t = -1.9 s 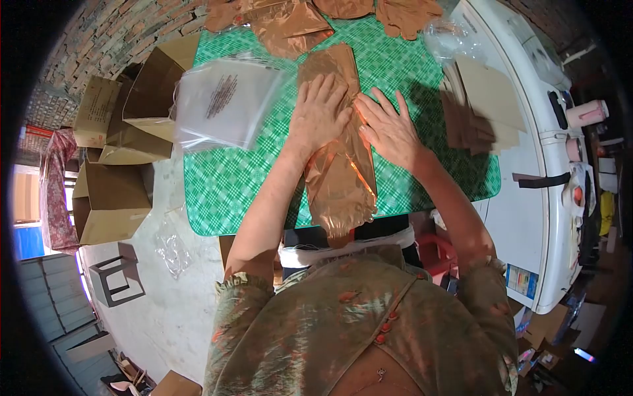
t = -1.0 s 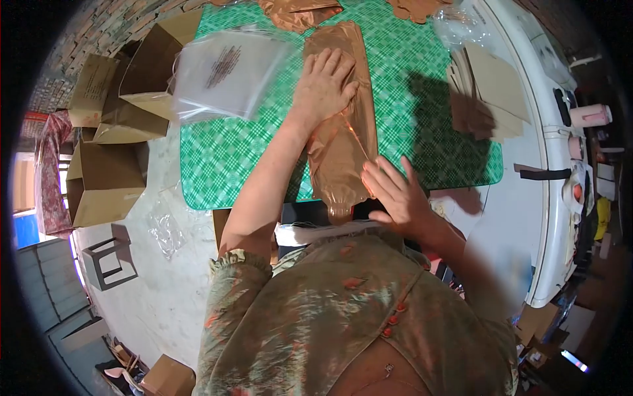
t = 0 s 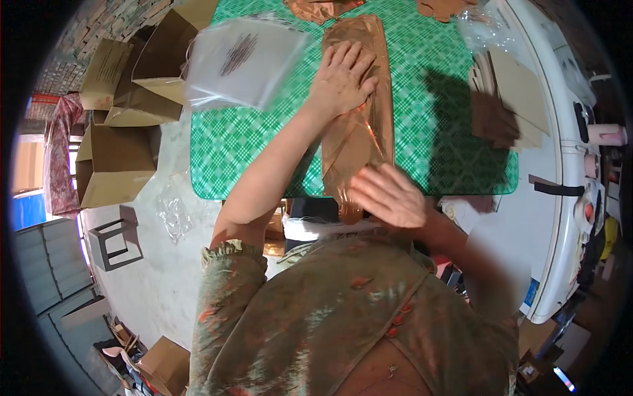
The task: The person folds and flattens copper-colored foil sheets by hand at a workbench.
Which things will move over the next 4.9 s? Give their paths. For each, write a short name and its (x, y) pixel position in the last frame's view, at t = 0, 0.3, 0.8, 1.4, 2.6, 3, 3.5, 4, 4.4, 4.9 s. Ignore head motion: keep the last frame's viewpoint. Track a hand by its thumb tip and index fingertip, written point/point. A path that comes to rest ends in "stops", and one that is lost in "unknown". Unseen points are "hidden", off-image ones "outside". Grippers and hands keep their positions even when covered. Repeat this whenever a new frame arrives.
copper-colored foil sheet: (358, 114) (358, 113) (359, 109) (358, 103) (358, 103) (360, 111) (369, 143) (372, 133) (373, 68) (368, 70)
left hand: (376, 79)/(370, 53) (376, 80)/(371, 53) (376, 80)/(371, 52) (375, 80)/(370, 53) (376, 80)/(373, 49) (335, 96)/(351, 66) (308, 172)/(351, 129) (345, 122)/(355, 113) (333, 120)/(346, 117) (340, 108)/(333, 104)
right hand: (374, 206)/(355, 188) (383, 197)/(373, 174) (376, 185)/(374, 177) (382, 169)/(379, 137) (383, 129)/(365, 114) (388, 134)/(368, 118) (388, 181)/(377, 152) (390, 180)/(378, 147) (388, 74)/(381, 82) (381, 70)/(379, 85)

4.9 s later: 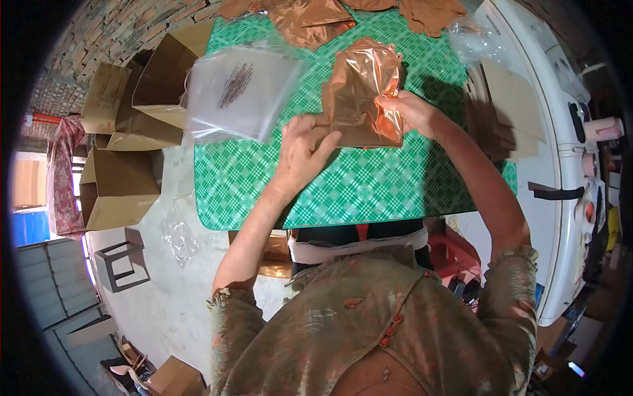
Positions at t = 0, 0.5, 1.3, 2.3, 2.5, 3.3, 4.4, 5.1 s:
copper-colored foil sheet: (363, 97) (358, 98) (356, 103) (356, 102) (357, 103) (358, 103) (354, 103) (352, 104)
left hand: (338, 138)/(331, 133) (337, 141)/(329, 144) (332, 135)/(326, 143) (366, 141)/(361, 104) (366, 141)/(361, 104) (368, 143)/(362, 106) (363, 139)/(365, 109) (379, 117)/(387, 95)
right hand: (376, 95)/(375, 109) (368, 99)/(371, 110) (364, 100)/(366, 109) (370, 93)/(369, 92) (390, 103)/(397, 89) (376, 86)/(377, 97) (367, 159)/(379, 111) (364, 161)/(378, 112)

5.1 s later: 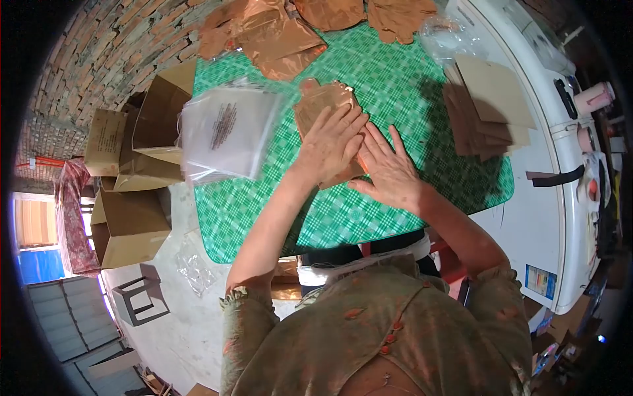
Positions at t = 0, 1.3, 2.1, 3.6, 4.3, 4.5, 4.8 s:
copper-colored foil sheet: (331, 131) (332, 134) (337, 131) (359, 221) stops
left hand: (358, 140)/(364, 115) (342, 155)/(337, 125) (343, 155)/(337, 125) (332, 246)/(342, 216) (338, 252)/(351, 222) (341, 254)/(359, 223) (345, 249)/(360, 222)
right hand: (350, 184)/(358, 133) (361, 169)/(367, 128) (345, 101)/(349, 77) (399, 235)/(389, 225) (397, 238)/(384, 227) (395, 237)/(383, 226) (401, 241)/(386, 227)

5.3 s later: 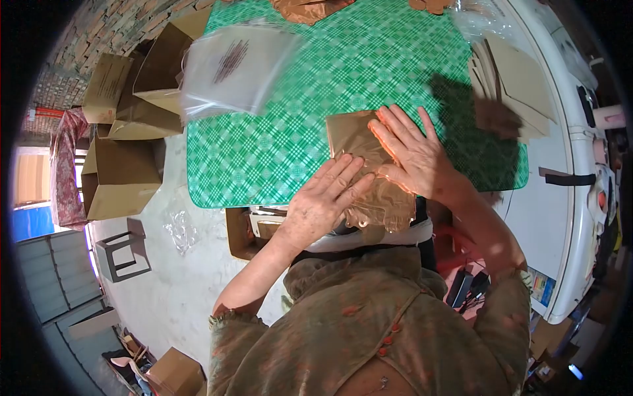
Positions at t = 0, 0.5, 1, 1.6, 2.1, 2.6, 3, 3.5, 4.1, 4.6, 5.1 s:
copper-colored foil sheet: (369, 168) (372, 168) (371, 169) (373, 173) (372, 165) (369, 150) (368, 148) stops
left hand: (346, 204)/(371, 174) (345, 203)/(371, 175) (352, 200)/(372, 176) (345, 204)/(373, 173) (344, 212)/(363, 184) (350, 179)/(338, 185) (351, 168)/(336, 174) (346, 161)/(334, 173) (346, 159)/(336, 155) (394, 207)/(392, 155) (395, 206)/(392, 152)
right hand: (383, 169)/(379, 123) (346, 157)/(329, 120) (389, 176)/(379, 134) (414, 206)/(407, 190) (414, 194)/(407, 185) (408, 163)/(411, 161) (405, 154)/(410, 151) (405, 151)/(410, 143) (404, 151)/(407, 137) (401, 156)/(408, 138) (401, 179)/(412, 143)

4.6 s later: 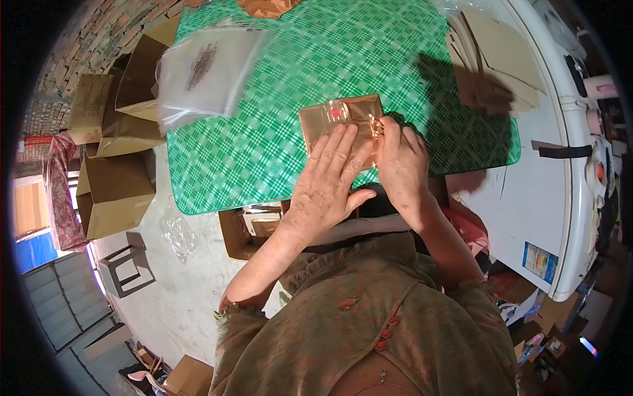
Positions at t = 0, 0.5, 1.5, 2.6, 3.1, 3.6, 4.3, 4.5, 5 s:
right hand: (380, 141)/(384, 122) (382, 165)/(388, 126) (371, 179)/(373, 134) (352, 123)/(355, 117) (349, 127)/(327, 105) (344, 125)/(334, 112) (340, 129)/(336, 121) (340, 131)/(331, 122) (343, 127)/(337, 119)

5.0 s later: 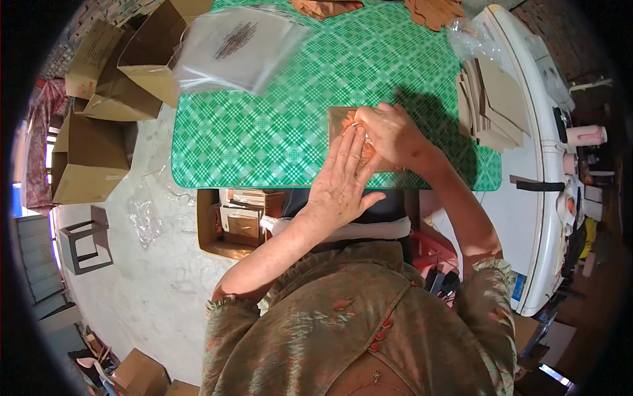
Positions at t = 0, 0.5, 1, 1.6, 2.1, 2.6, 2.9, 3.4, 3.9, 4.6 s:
copper-colored foil sheet: (364, 140) (362, 140) (362, 140) (362, 139) (362, 139) (366, 139) (366, 137) (361, 137) (367, 136) (359, 156)
left hand: (383, 195)/(376, 149) (383, 196)/(379, 149) (383, 195)/(378, 148) (384, 196)/(378, 146) (381, 189)/(375, 148) (387, 164)/(391, 119) (382, 157)/(380, 115) (377, 155)/(375, 114) (377, 155)/(375, 115) (373, 177)/(376, 137)
right hand: (365, 132)/(363, 123) (369, 137)/(364, 120) (369, 133)/(362, 122) (373, 140)/(366, 121) (379, 152)/(374, 130) (374, 156)/(372, 127) (376, 159)/(374, 125) (384, 146)/(389, 114) (404, 154)/(412, 124) (388, 190)/(386, 166)

